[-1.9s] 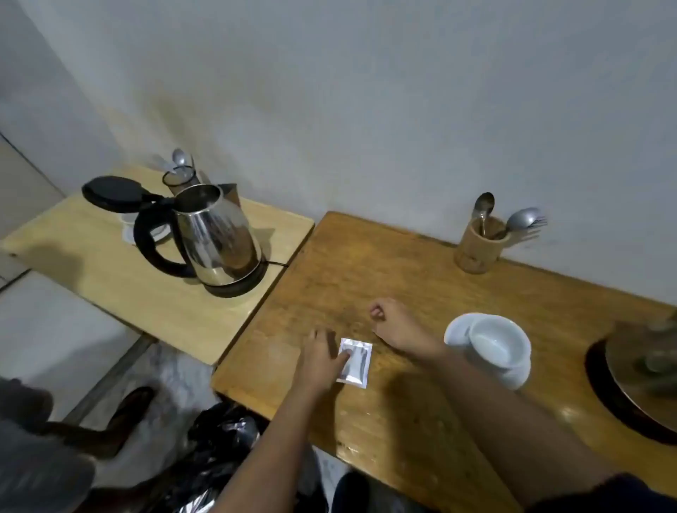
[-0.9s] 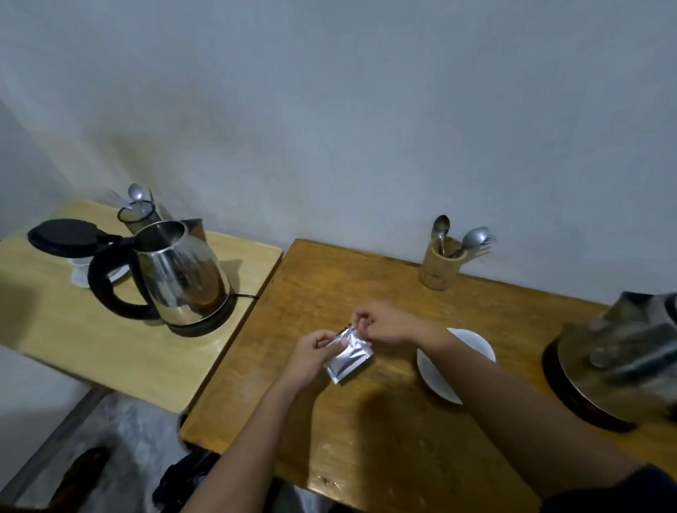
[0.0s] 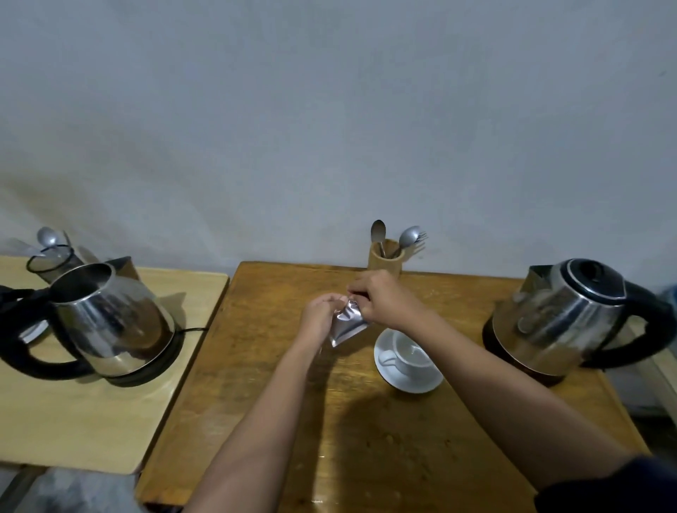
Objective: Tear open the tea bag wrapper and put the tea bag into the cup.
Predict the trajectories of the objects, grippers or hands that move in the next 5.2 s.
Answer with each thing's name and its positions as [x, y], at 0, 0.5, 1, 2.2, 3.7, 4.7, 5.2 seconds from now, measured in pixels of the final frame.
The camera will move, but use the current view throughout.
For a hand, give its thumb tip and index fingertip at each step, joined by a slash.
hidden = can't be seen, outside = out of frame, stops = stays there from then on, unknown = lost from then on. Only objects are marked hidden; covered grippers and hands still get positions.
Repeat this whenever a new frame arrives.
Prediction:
silver foil sachet: [348, 323] [311, 320] [303, 317] [286, 331] [445, 324] [427, 332] [423, 335]
narrow foil strip: hidden hidden [316, 313] [341, 417] [355, 416] stops
left hand: [344, 303]/[351, 303] [311, 298]/[317, 301] [297, 297]/[300, 297] [276, 313]/[282, 312] [433, 317]/[437, 314] [412, 333]/[411, 337] [414, 330]/[413, 329]
right hand: [355, 296]/[355, 306] [328, 312]/[325, 317] [326, 314]/[319, 316] [356, 395]/[346, 398] [446, 330]/[447, 331] [434, 329]/[437, 336] [437, 330]/[431, 339]

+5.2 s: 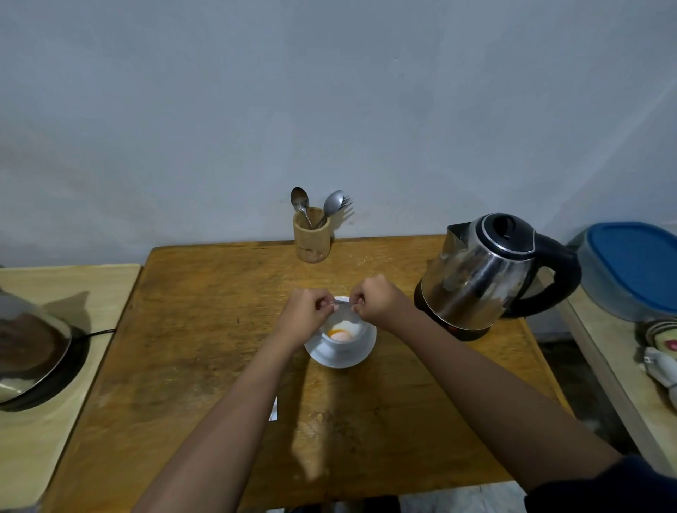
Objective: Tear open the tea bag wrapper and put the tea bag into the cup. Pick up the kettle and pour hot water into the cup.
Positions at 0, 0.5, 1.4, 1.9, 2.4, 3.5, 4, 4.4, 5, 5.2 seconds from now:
silver foil sachet: [342, 312] [341, 313] [325, 308] [254, 357] [254, 409] [265, 412] stops
steel electric kettle with closed black lid: [484, 275] [484, 275] [484, 275] [484, 275] [484, 275] [484, 275] [477, 277] [474, 275] [459, 277] [440, 297]
left hand: [335, 307]/[335, 305] [334, 304]/[337, 301] [313, 298]/[312, 288] [241, 352]/[239, 338] [239, 402]/[242, 389] [316, 331]/[323, 331] [311, 332]/[318, 334] [312, 327]/[321, 332] [308, 324]/[315, 333] [308, 322]/[314, 332]
right hand: [359, 303]/[354, 313] [356, 303]/[356, 315] [334, 296]/[336, 291] [267, 340]/[270, 334] [265, 397]/[268, 387] [600, 219]/[592, 213] [576, 278]/[552, 280] [569, 283]/[549, 289] [561, 241]/[543, 266] [515, 240]/[524, 271]

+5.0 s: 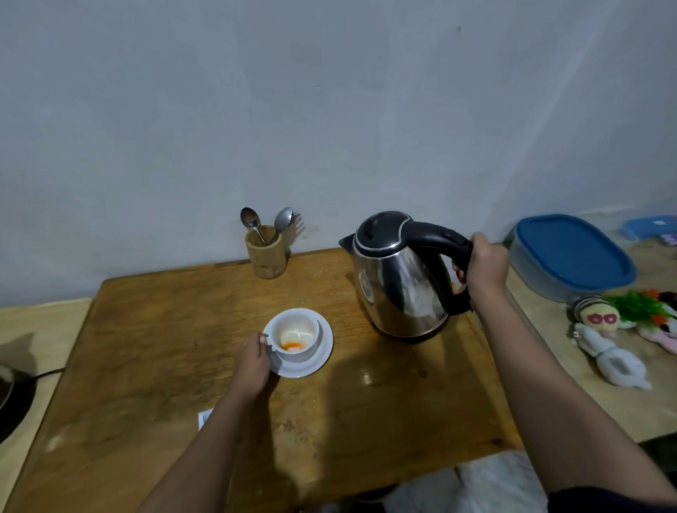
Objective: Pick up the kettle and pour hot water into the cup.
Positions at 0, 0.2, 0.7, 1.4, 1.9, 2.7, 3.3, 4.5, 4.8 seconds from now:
steel electric kettle with closed black lid: [398, 276] [383, 296] [366, 318] [350, 309] [348, 304] [353, 299] [356, 294] [357, 292] [364, 309]
right hand: [471, 234]/[461, 258] [435, 237]/[442, 264] [371, 249]/[389, 270] [326, 244]/[346, 263] [315, 242]/[337, 259] [318, 239]/[339, 255] [316, 234]/[335, 250] [320, 230]/[339, 247] [353, 241]/[370, 259]

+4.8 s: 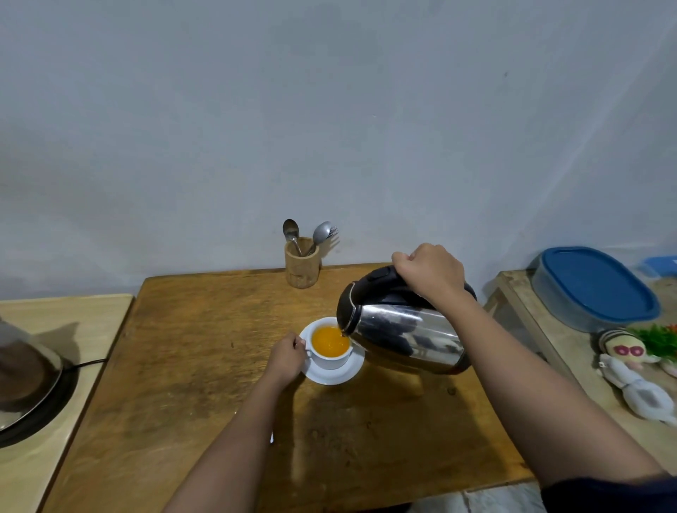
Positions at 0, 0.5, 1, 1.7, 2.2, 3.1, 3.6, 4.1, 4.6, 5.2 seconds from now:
steel electric kettle with closed black lid: [403, 323] [423, 320] [475, 291] [457, 283] [459, 288] [457, 287] [468, 291] stops
right hand: [402, 256]/[419, 275] [479, 259]/[468, 280] [558, 286]/[543, 294] [534, 277]/[522, 282] [534, 290]/[524, 292] [533, 282]/[521, 287] [548, 290]/[537, 294] [538, 294]/[529, 297] [551, 294]/[541, 298] [550, 279]/[534, 288]

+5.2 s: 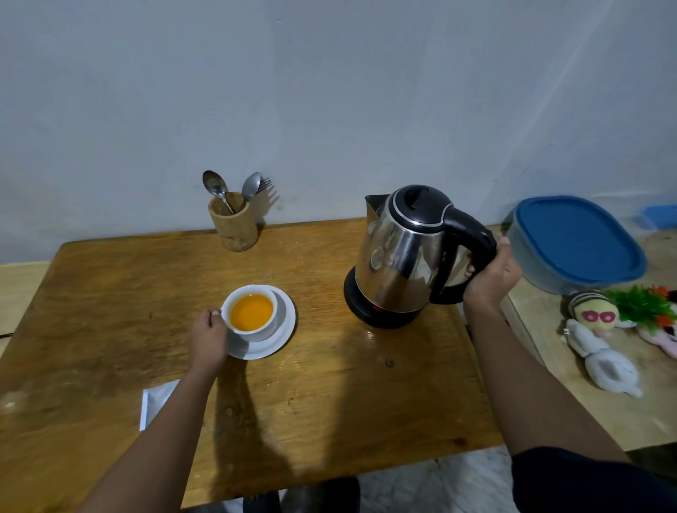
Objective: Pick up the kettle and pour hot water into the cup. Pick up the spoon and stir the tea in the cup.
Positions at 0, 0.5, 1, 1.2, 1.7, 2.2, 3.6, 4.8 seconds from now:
steel electric kettle with closed black lid: [403, 253] [394, 246] [396, 256] [395, 259] [395, 258] [386, 255] stops
metal spoon: [223, 197] [223, 197] [223, 197] [223, 197] [223, 197] [223, 197] [189, 122] [257, 293]
right hand: [501, 239]/[478, 249] [491, 228]/[469, 235] [489, 235]/[473, 240] [487, 239]/[472, 244] [498, 243]/[471, 241] [426, 147]/[416, 139] [183, 118]/[191, 124] [265, 285]/[264, 287]

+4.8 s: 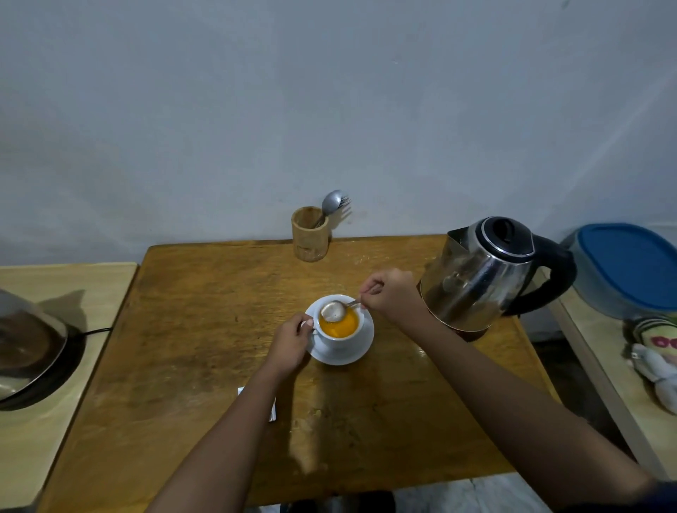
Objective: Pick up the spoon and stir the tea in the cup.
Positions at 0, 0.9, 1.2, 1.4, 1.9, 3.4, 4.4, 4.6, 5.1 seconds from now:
metal spoon: [355, 303] [347, 305] [336, 319] [347, 313] [331, 311] [340, 300] [359, 283] [363, 280] [374, 280]
right hand: [363, 295]/[362, 297] [356, 283]/[354, 303] [334, 293]/[339, 311] [335, 298]/[340, 307] [327, 297]/[333, 313] [339, 289]/[342, 297] [364, 272]/[359, 279] [373, 267]/[366, 273] [396, 261]/[387, 266]

